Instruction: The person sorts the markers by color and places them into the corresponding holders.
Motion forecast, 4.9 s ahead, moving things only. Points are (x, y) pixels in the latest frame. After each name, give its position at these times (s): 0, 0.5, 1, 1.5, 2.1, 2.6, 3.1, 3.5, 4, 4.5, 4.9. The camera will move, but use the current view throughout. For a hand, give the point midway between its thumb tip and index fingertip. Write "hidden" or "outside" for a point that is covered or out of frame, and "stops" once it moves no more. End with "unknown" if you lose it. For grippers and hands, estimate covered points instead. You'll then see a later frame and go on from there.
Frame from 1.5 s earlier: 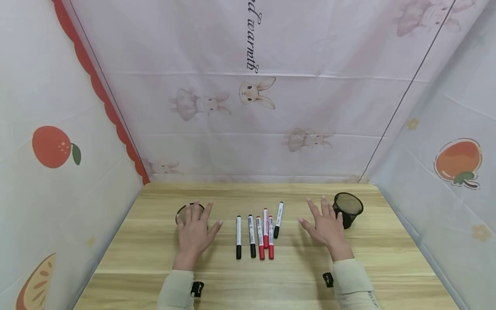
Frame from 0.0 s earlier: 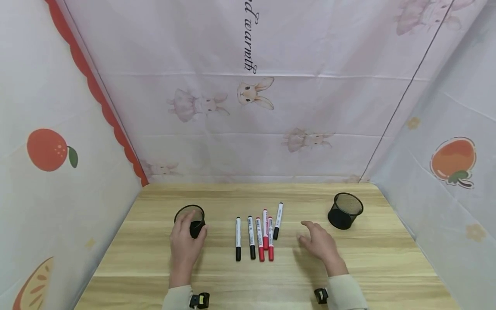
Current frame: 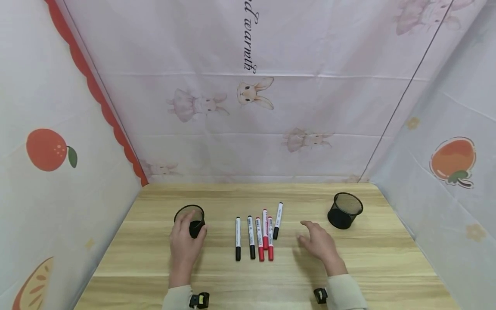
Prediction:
left hand: (197, 218) (187, 220) (182, 223) stops
right hand: (296, 229) (289, 227) (283, 226) (279, 226) (275, 224) (269, 226) (266, 227) (264, 226) stops

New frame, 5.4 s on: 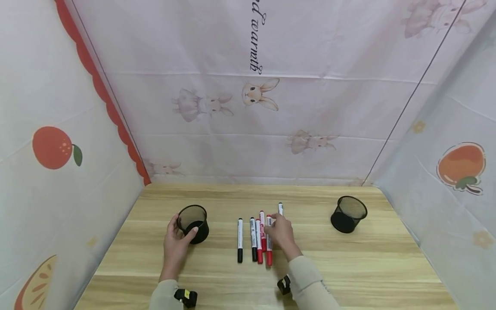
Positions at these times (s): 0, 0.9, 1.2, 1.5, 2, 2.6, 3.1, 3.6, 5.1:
white marker with red cap: (269, 240) (258, 226) (252, 224) (246, 220) (238, 214) (228, 208) (219, 209) (213, 211) (197, 222)
right hand: (265, 221) (259, 212) (254, 210) (248, 209) (241, 207) (234, 203) (225, 205) (219, 206) (204, 212)

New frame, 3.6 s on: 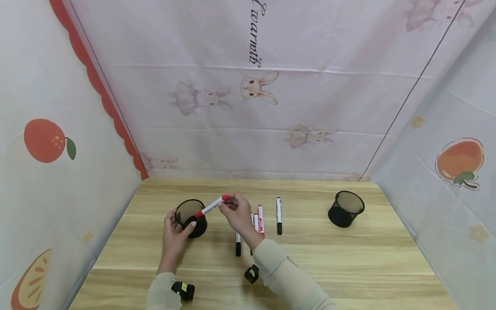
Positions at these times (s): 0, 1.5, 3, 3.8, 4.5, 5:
white marker with red cap: (212, 207) (196, 217) stops
right hand: (218, 201) (203, 207) (211, 228) (230, 225) (241, 221) (252, 220)

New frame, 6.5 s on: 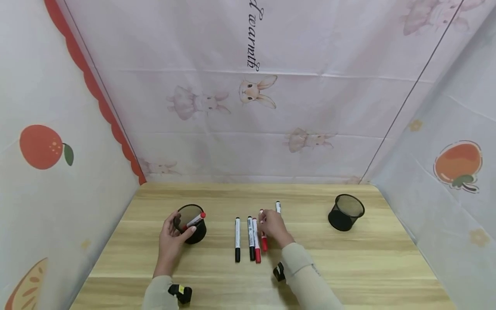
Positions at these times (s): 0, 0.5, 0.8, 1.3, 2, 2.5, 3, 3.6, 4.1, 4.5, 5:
white marker with red cap and red print: (263, 230) (260, 231) (257, 229) (252, 229) (242, 223) (239, 220) (233, 219) (227, 215) (225, 212) (220, 209) (218, 209)
right hand: (257, 224) (253, 220) (251, 217) (247, 217) (240, 214) (237, 212) (232, 213) (229, 209) (228, 207) (224, 205) (221, 205)

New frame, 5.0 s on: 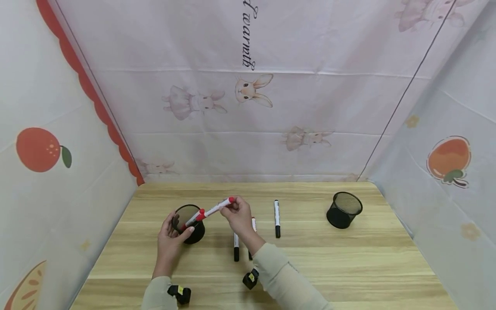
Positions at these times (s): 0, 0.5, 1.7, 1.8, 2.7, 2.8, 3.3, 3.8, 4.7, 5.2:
white marker with red cap and red print: (215, 209) (213, 210) (199, 218) (198, 218) (194, 221) stops
right hand: (218, 204) (216, 205) (205, 211) (204, 212) (201, 214) (201, 216) (204, 226) (218, 229) (238, 229) (245, 227)

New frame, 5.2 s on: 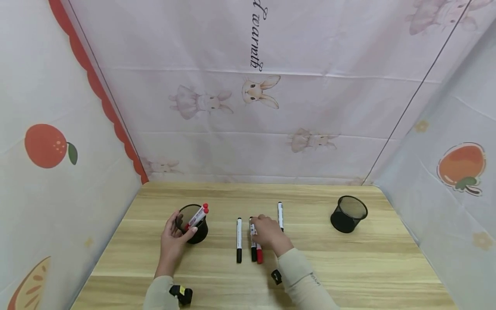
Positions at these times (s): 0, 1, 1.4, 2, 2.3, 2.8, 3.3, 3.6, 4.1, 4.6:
white marker with red cap: (259, 241) (269, 241) (267, 241) (259, 238) (257, 237) (249, 235) (241, 235) (239, 234) (238, 230) (236, 224)
right hand: (248, 229) (257, 232) (257, 230) (251, 227) (250, 225) (245, 224) (240, 220) (238, 216) (236, 215) (236, 210)

